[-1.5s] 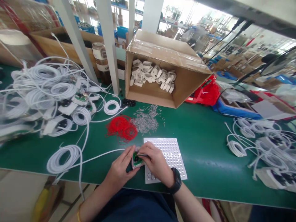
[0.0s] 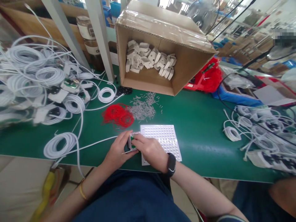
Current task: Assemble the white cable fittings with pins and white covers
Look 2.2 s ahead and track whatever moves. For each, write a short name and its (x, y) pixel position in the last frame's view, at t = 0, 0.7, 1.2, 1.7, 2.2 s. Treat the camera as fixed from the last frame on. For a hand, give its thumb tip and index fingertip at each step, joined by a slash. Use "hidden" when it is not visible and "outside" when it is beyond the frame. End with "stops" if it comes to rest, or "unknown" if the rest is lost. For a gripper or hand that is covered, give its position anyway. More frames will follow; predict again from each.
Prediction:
white cable fitting with circuit board and coiled cable: (131, 143) (134, 141) (132, 171) (134, 169) (131, 142)
black tweezers: (161, 134) (172, 135) (166, 161) stops
left hand: (136, 149)/(133, 132) (136, 151)/(133, 134) (128, 187)/(138, 168) (131, 183)/(140, 168) (134, 155)/(129, 134)
right hand: (138, 146)/(132, 145) (162, 133)/(152, 137) (155, 156)/(155, 158) (155, 157)/(153, 160) (158, 159)/(159, 159)

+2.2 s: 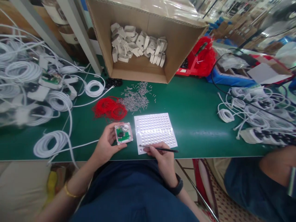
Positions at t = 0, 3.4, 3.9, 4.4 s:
black tweezers: (160, 149) hidden (197, 109) (192, 106)
white plastic cover: hidden (163, 51) (190, 104) (185, 112)
right hand: (152, 146)/(154, 146) (160, 43)/(162, 45) (192, 109)/(190, 107) (184, 109)/(177, 107)

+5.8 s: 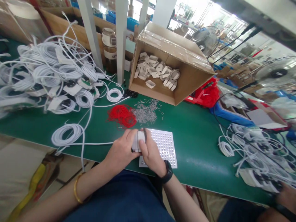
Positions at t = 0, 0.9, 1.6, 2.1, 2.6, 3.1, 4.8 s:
white cable fitting with circuit board and coiled cable: (137, 141) (137, 136) (138, 135) (141, 134) (143, 132) (143, 132) (138, 133)
black tweezers: (146, 137) (151, 137) (158, 117) (166, 115) (159, 132) (156, 127) (161, 119)
white plastic cover: (141, 141) (138, 135) (138, 134) (141, 133) (143, 132) (143, 132) (138, 133)
left hand: (139, 148)/(139, 132) (135, 130)/(137, 127) (137, 139)/(137, 127) (134, 133)/(134, 131) (142, 135)/(140, 137) (133, 124)/(130, 126) (136, 138)/(135, 126)
right hand: (141, 140)/(141, 129) (138, 142)/(141, 132) (155, 119)/(157, 116) (158, 116)/(159, 120) (151, 132)/(150, 136) (149, 128)/(147, 130) (161, 122)/(159, 122)

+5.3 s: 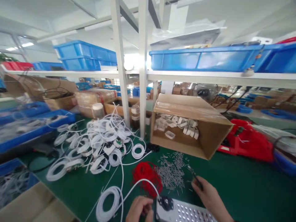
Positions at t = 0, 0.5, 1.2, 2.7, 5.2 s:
white cable fitting with circuit board and coiled cable: (166, 210) (166, 210) (166, 210) outside hidden
black tweezers: (196, 179) (189, 221) (187, 220) outside (185, 197)
white plastic cover: (166, 210) (166, 210) (166, 209) outside hidden
right hand: (191, 184)/(194, 188) outside (180, 219)/(179, 217) outside/(191, 213) (168, 201)/(173, 164)

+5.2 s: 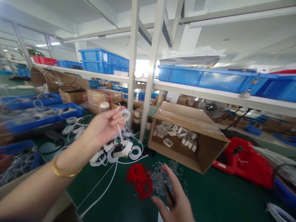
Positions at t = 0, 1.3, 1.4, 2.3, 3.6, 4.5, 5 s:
white cable fitting with circuit board and coiled cable: (123, 149) outside outside outside outside outside outside
black tweezers: (170, 195) (155, 217) (156, 218) outside (168, 162) outside (225, 221)
thin red sealing ring: hidden hidden hidden hidden hidden outside (213, 221)
left hand: (119, 112)/(123, 106) outside/(147, 214) outside/(146, 214) outside/(153, 217) outside/(150, 215) outside/(151, 216) outside/(154, 219)
right hand: (155, 195)/(164, 165) outside/(153, 221) outside/(153, 221) outside/(154, 221) (159, 165)/(160, 168) outside outside

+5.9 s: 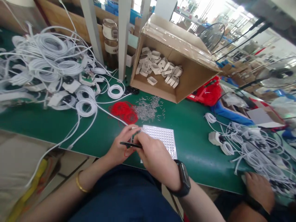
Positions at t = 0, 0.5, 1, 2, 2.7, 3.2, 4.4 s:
black tweezers: (131, 145) (149, 133) (145, 127) (144, 126) (142, 121) (141, 121) (133, 122)
thin red sealing ring: (165, 129) (137, 134) (137, 136) (135, 133) (136, 136) (137, 135) (139, 137)
left hand: (138, 144)/(141, 129) (139, 149)/(138, 130) (139, 151)/(138, 132) (139, 147)/(136, 128) (138, 151)/(129, 127) (138, 149)/(128, 124) (139, 150)/(131, 126)
right hand: (139, 148)/(135, 147) (145, 133)/(146, 136) (142, 129)/(143, 133) (141, 128)/(140, 131) (137, 125)/(135, 127) (138, 125)/(136, 125) (137, 128)/(138, 127)

